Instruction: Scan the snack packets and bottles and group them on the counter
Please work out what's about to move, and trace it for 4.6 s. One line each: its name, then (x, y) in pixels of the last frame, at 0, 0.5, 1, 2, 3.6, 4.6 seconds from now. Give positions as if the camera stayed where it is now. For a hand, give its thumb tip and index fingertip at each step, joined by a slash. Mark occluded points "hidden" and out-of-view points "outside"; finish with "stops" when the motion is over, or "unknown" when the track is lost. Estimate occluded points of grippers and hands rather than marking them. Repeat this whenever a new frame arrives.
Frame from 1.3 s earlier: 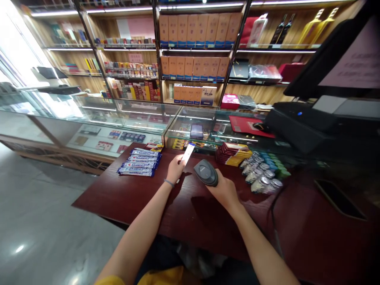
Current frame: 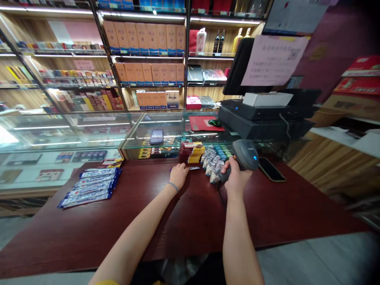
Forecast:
gray handheld barcode scanner: (244, 156) (239, 155) (208, 157) (143, 191) (164, 179) hidden
blue and white snack packet: (87, 199) (87, 199) (87, 199) (85, 200) (143, 169) (181, 170)
left hand: (187, 171)/(191, 170) (191, 172)/(194, 167) (164, 171)/(168, 165) (89, 194)/(97, 185) (145, 171)/(147, 168) (177, 173)/(181, 170)
right hand: (230, 156)/(232, 162) (225, 156)/(227, 163) (197, 160)/(200, 170) (144, 199)/(146, 190) (167, 187)/(168, 178) unknown

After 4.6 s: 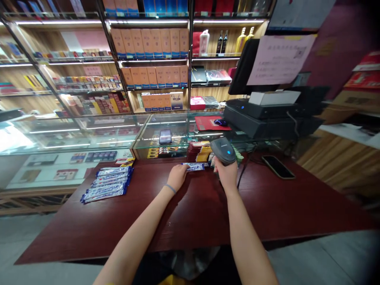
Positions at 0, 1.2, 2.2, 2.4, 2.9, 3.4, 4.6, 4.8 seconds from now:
gray handheld barcode scanner: hidden (221, 153) (152, 177) (151, 182) (160, 174) (174, 170) (223, 154) (227, 154)
blue and white snack packet: (104, 194) (104, 194) (102, 195) (102, 196) (117, 175) (152, 169) (195, 170) (196, 169)
left hand: (186, 171)/(190, 169) (188, 168)/(192, 163) (105, 194)/(109, 185) (105, 195)/(110, 188) (117, 179)/(121, 176) (152, 165)/(156, 166) (191, 173)/(194, 171) (195, 172)/(198, 171)

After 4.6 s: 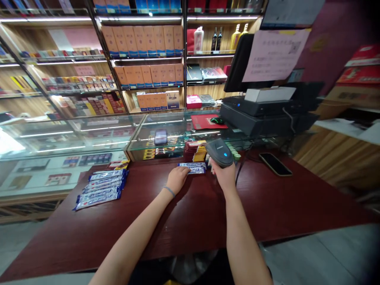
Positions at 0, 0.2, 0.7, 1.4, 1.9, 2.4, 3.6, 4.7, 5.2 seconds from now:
gray handheld barcode scanner: (219, 154) (224, 153) (224, 153) (207, 156) (172, 171) (150, 196) (165, 184) (208, 156) (221, 154)
blue and white snack packet: (97, 203) (97, 203) (97, 203) (97, 203) (97, 203) (97, 202) (143, 180) (186, 175) (195, 171)
left hand: (188, 174)/(191, 172) (192, 172)/(195, 171) (193, 172)/(197, 169) (174, 173)/(177, 165) (119, 192)/(122, 182) (100, 203)/(104, 195) (141, 174)/(147, 175) (184, 177)/(186, 173) (192, 174)/(197, 171)
right hand: (211, 159)/(214, 156) (214, 158)/(217, 156) (214, 159)/(219, 156) (200, 163)/(204, 159) (170, 181)/(172, 173) (155, 201)/(153, 191) (169, 191)/(170, 182) (202, 163)/(208, 157) (212, 160)/(219, 154)

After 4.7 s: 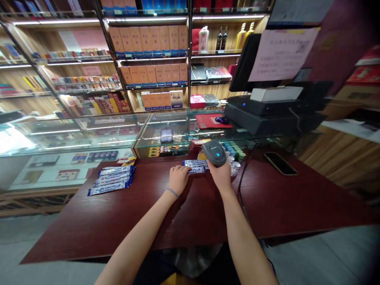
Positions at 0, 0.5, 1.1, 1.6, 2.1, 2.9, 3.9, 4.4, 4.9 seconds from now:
gray handheld barcode scanner: (214, 154) (227, 152) (222, 153) (185, 164) (161, 187) (160, 190) (168, 182) (190, 163) (221, 152)
blue and white snack packet: (192, 172) (200, 169) stops
blue and white snack packet: (108, 189) (108, 189) (108, 189) (108, 189) (107, 190) (124, 188) (148, 174) (165, 164) (194, 174)
left hand: (189, 174)/(191, 171) (197, 172)/(202, 169) (195, 171)/(197, 164) (149, 178)/(150, 168) (113, 192)/(116, 183) (126, 188)/(129, 188) (148, 168)/(151, 168) (165, 171)/(165, 162) (194, 177)/(198, 175)
right hand: (208, 160)/(214, 154) (218, 157)/(225, 152) (214, 158)/(221, 152) (183, 172)/(187, 164) (165, 193)/(163, 183) (166, 193)/(163, 190) (171, 189)/(173, 182) (188, 171)/(191, 163) (215, 159)/(218, 154)

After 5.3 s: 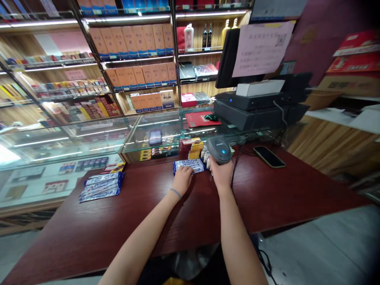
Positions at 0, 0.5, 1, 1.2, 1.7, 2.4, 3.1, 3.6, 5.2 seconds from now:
gray handheld barcode scanner: (219, 150) (218, 151) (212, 151) (202, 153) (171, 168) (153, 186) (158, 183) (159, 183) hidden
blue and white snack packet: (99, 196) (99, 196) (99, 196) (99, 196) (99, 196) (101, 200) (117, 182) (133, 181) (188, 175)
left hand: (191, 175)/(195, 174) (190, 174)/(195, 172) (187, 174)/(191, 166) (172, 176)/(175, 167) (112, 192)/(116, 182) (101, 201)/(104, 194) (117, 178)/(122, 182) (134, 177)/(139, 178) (188, 177)/(192, 172)
right hand: (211, 156)/(213, 153) (209, 156)/(212, 154) (204, 157)/(207, 154) (195, 160)/(199, 157) (168, 178)/(171, 169) (153, 195)/(155, 187) (155, 192)/(158, 181) (161, 191)/(163, 182) unknown

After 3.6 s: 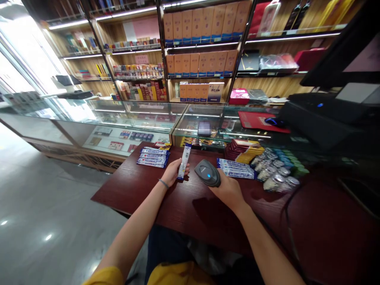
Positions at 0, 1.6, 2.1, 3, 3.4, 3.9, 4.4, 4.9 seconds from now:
gray handheld barcode scanner: (207, 173) hidden (292, 162) (240, 160) (208, 166) (197, 174) (199, 174) (210, 170)
blue and white snack packet: (185, 162) (244, 178) (249, 178) (237, 181) stops
blue and white snack packet: (151, 164) (151, 164) (151, 164) (151, 164) (151, 164) (151, 165) (152, 164) (183, 157)
left hand: (182, 159)/(186, 162) (234, 178)/(240, 176) (234, 179)/(242, 175) (196, 166)/(200, 159) (162, 165)/(166, 158) (152, 165)/(156, 159) (157, 164)/(159, 158) (182, 155)/(183, 154)

